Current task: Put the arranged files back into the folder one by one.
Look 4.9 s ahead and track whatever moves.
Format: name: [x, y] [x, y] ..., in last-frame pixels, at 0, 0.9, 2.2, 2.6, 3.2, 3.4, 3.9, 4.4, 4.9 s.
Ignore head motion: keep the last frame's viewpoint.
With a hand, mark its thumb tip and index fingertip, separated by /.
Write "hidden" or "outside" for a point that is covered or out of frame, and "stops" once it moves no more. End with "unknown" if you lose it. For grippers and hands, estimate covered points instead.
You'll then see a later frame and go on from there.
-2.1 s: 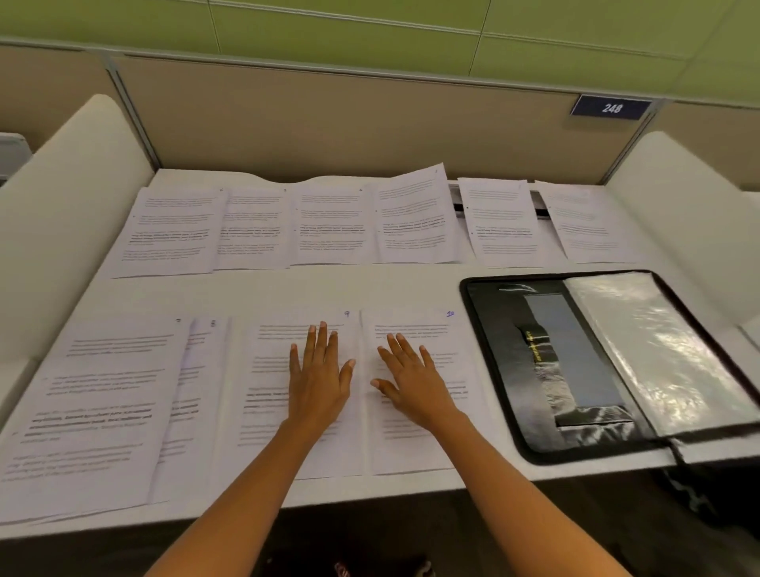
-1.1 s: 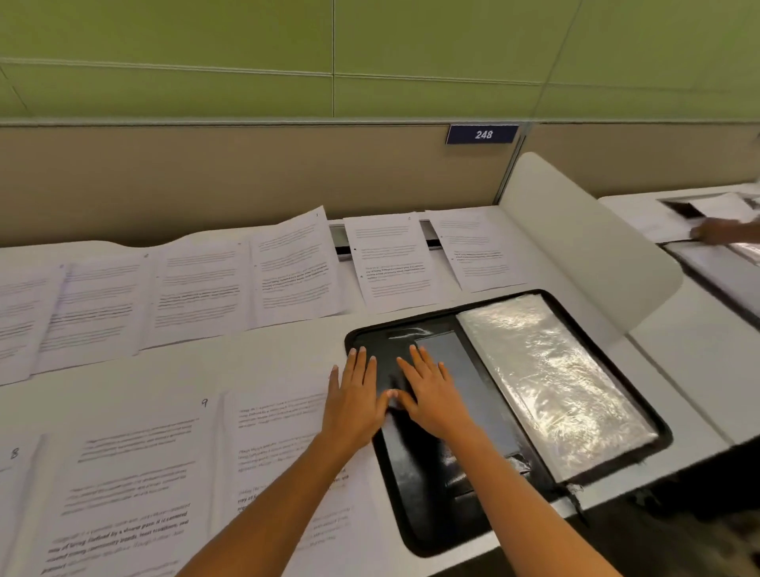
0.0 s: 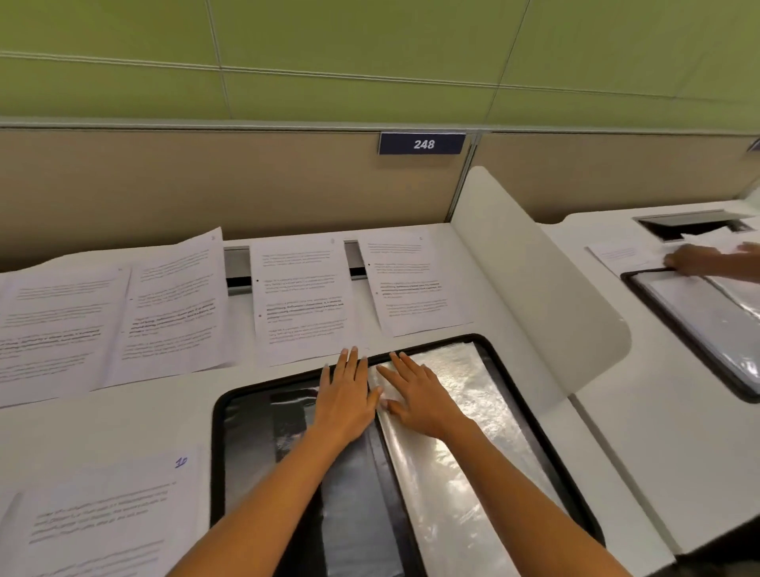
printed sheet numbered 1: [410, 281] [410, 281] [420, 261] [439, 255] [446, 258] [445, 255] [432, 254] [424, 258] [406, 259]
clear plastic sleeve: [465, 458] [465, 458] [465, 458] [465, 458] [465, 458] [460, 425] stops
left hand: [376, 383]/[360, 350] [397, 313]/[379, 294] [386, 311]/[381, 304] [394, 351]/[387, 346] [400, 361]/[395, 359] [399, 356]/[394, 356] [402, 362]/[395, 353] [400, 357]/[395, 357] [395, 370]/[394, 366]
right hand: [381, 398]/[378, 363] [451, 307]/[461, 288] [447, 292]/[443, 284] [461, 287]/[459, 279] [470, 290]/[466, 280] [469, 288]/[466, 278] [461, 287]/[456, 276] [458, 289]/[452, 279] [449, 283]/[440, 276]

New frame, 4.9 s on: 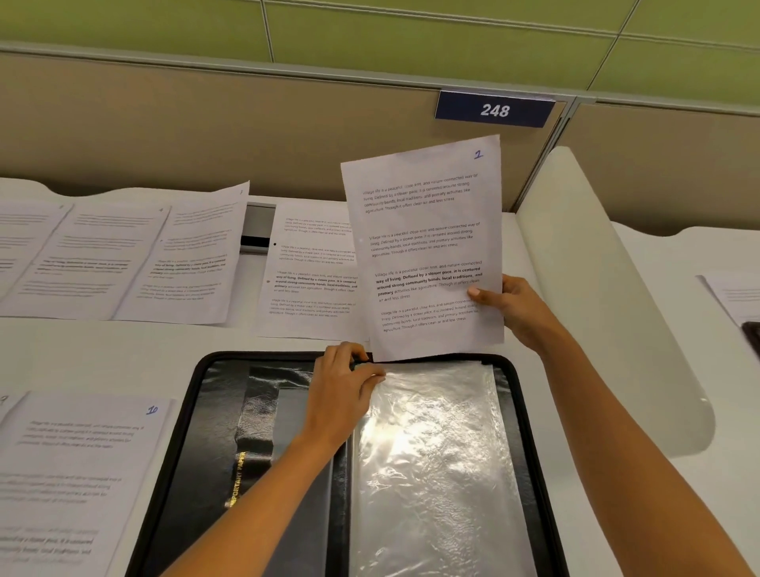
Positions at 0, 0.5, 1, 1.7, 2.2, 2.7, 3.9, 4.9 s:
printed sheet numbered 1: [427, 251] [400, 268] [395, 284] [385, 313] [390, 313] [384, 314] [397, 322] [398, 321]
left hand: [380, 378]/[380, 373] [376, 384]/[372, 378] [377, 378]/[373, 371] [442, 376]/[436, 366] [458, 366]/[450, 367] [463, 365]/[459, 355] [458, 355]/[459, 345] [459, 355]/[456, 356]
right hand: [469, 291]/[464, 280] [451, 296]/[444, 287] [448, 308]/[441, 298] [451, 323]/[453, 322] [460, 347]/[462, 341] [461, 351]/[461, 347] [464, 351]/[464, 355] [453, 343]/[464, 344]

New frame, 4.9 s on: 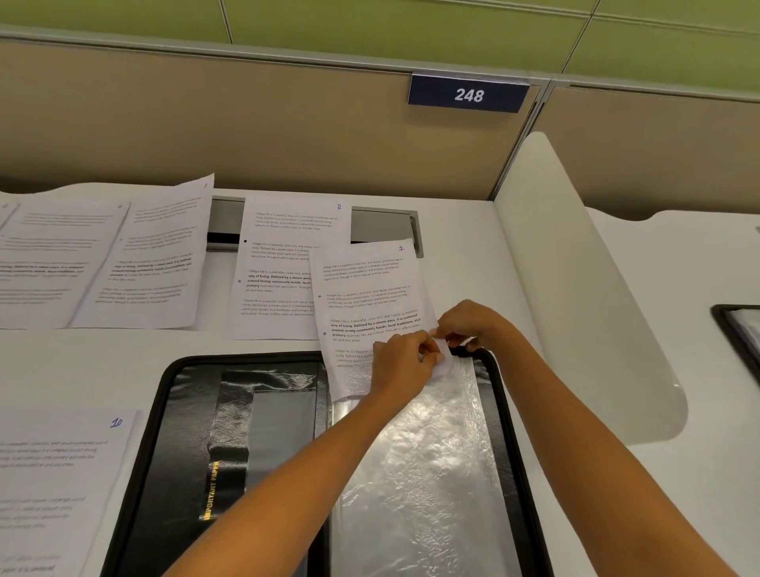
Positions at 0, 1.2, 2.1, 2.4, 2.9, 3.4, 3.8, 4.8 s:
printed sheet numbered 1: [375, 316] [399, 321] [396, 326] [396, 322] [396, 329] [399, 335] [404, 342] [401, 351]
left hand: [438, 349]/[435, 350] [344, 308]/[325, 304] [345, 317]/[345, 307] [345, 328]/[344, 311] [350, 343]/[324, 309] [485, 533]/[458, 460] [501, 515]/[470, 446] [348, 316]/[346, 312]
right hand: [432, 337]/[443, 337] [461, 352]/[456, 346] [441, 316]/[442, 314] [451, 316]/[448, 314] [450, 321]/[444, 314] [443, 324]/[440, 319] [451, 337]/[448, 333] [448, 319]/[445, 320]

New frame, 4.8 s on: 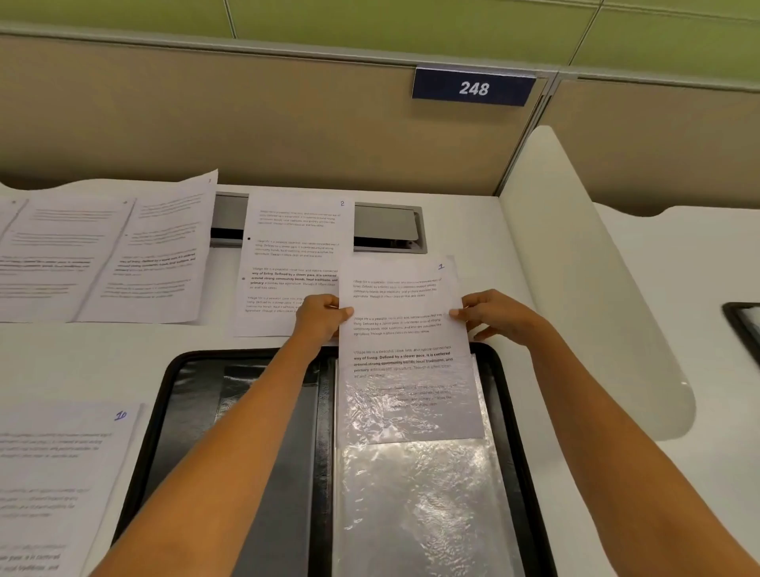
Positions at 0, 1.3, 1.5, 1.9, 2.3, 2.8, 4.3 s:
printed sheet numbered 1: [404, 347] [407, 418] [404, 424] [409, 450] [405, 467] [406, 482] [423, 522]
clear plastic sleeve: [419, 462] [419, 462] [419, 462] [419, 462] [419, 462] [422, 468] [428, 474]
left hand: [350, 312]/[349, 308] [343, 326]/[346, 332] [343, 332]/[343, 337] [350, 343]/[355, 341] [380, 362]/[382, 349] [374, 363]/[377, 359] [395, 371]/[390, 367]
right hand: [451, 316]/[448, 317] [448, 321]/[448, 322] [448, 327]/[446, 327] [408, 338]/[400, 333] [406, 352]/[398, 350] [413, 370]/[411, 346] [458, 360]/[444, 364]

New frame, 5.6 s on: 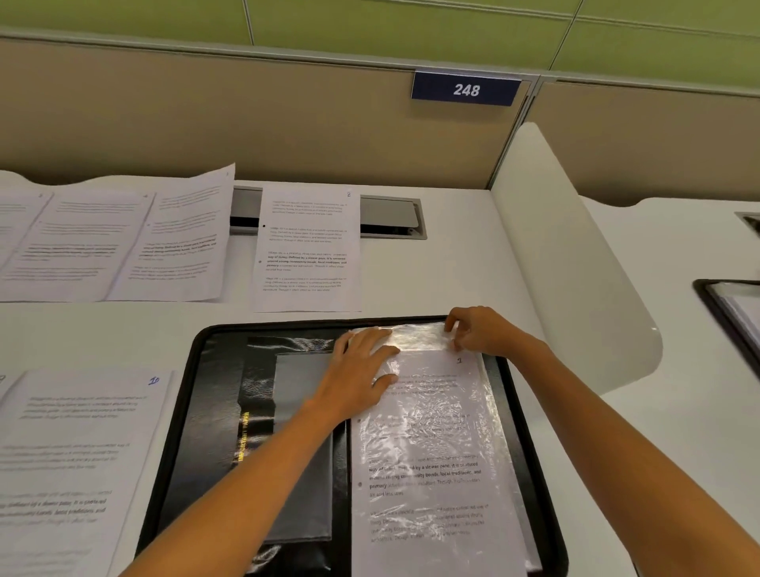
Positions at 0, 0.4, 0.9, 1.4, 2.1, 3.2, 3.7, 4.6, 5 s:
printed sheet numbered 1: [431, 459] [431, 459] [431, 459] [430, 464] [238, 487] [260, 459] [270, 428] stops
clear plastic sleeve: [435, 445] [438, 445] [442, 445] [435, 452] [247, 472] [264, 446] [272, 417] stops
left hand: [397, 374]/[396, 352] [403, 369]/[389, 350] [412, 376]/[396, 341] [405, 363]/[396, 343] [245, 346]/[251, 338] [215, 345]/[206, 330] [266, 286]/[250, 274] [290, 268]/[252, 260] [290, 268]/[262, 262]
right hand: [455, 348]/[449, 335] [465, 340]/[454, 334] [457, 336]/[459, 320] [450, 359]/[457, 337] [259, 321]/[274, 324] [296, 386]/[301, 355] [370, 343]/[375, 315] [378, 268]/[385, 258] [349, 257]/[367, 253]

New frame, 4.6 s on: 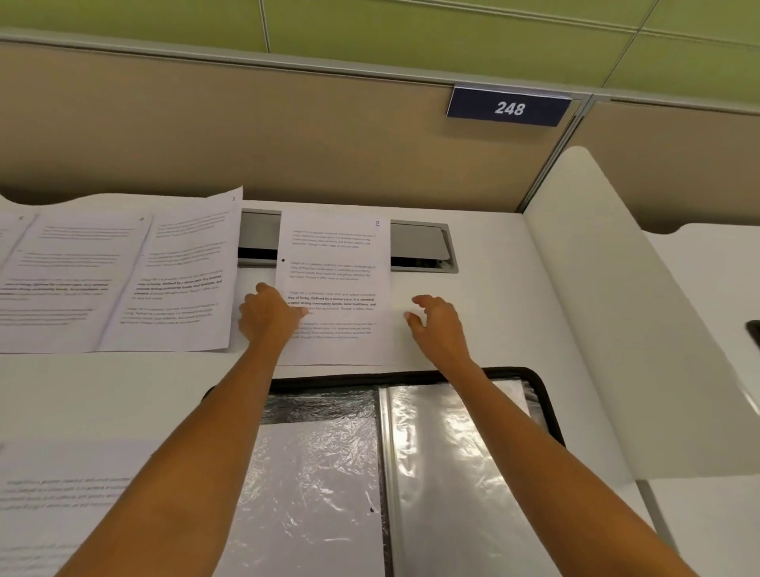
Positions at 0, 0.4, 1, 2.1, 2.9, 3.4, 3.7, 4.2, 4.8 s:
printed sheet numbered 2: [334, 283] [335, 284] [355, 265] [524, 270] [478, 264] [442, 282] [442, 272] [410, 301] [407, 314]
left hand: [309, 310]/[265, 299] [309, 309]/[276, 301] [316, 286]/[308, 273] [425, 403]/[419, 379] [412, 404]/[414, 397] [411, 412]/[410, 406] [414, 410]/[410, 406] [421, 404]/[416, 400] [502, 401]/[503, 396]
right hand: [411, 314]/[417, 299] [376, 297]/[394, 291] [374, 288]/[399, 286] [569, 307]/[569, 294] [533, 291]/[527, 278] [500, 287]/[494, 275] [498, 278]/[493, 271] [466, 305]/[460, 296] [462, 317]/[458, 314]

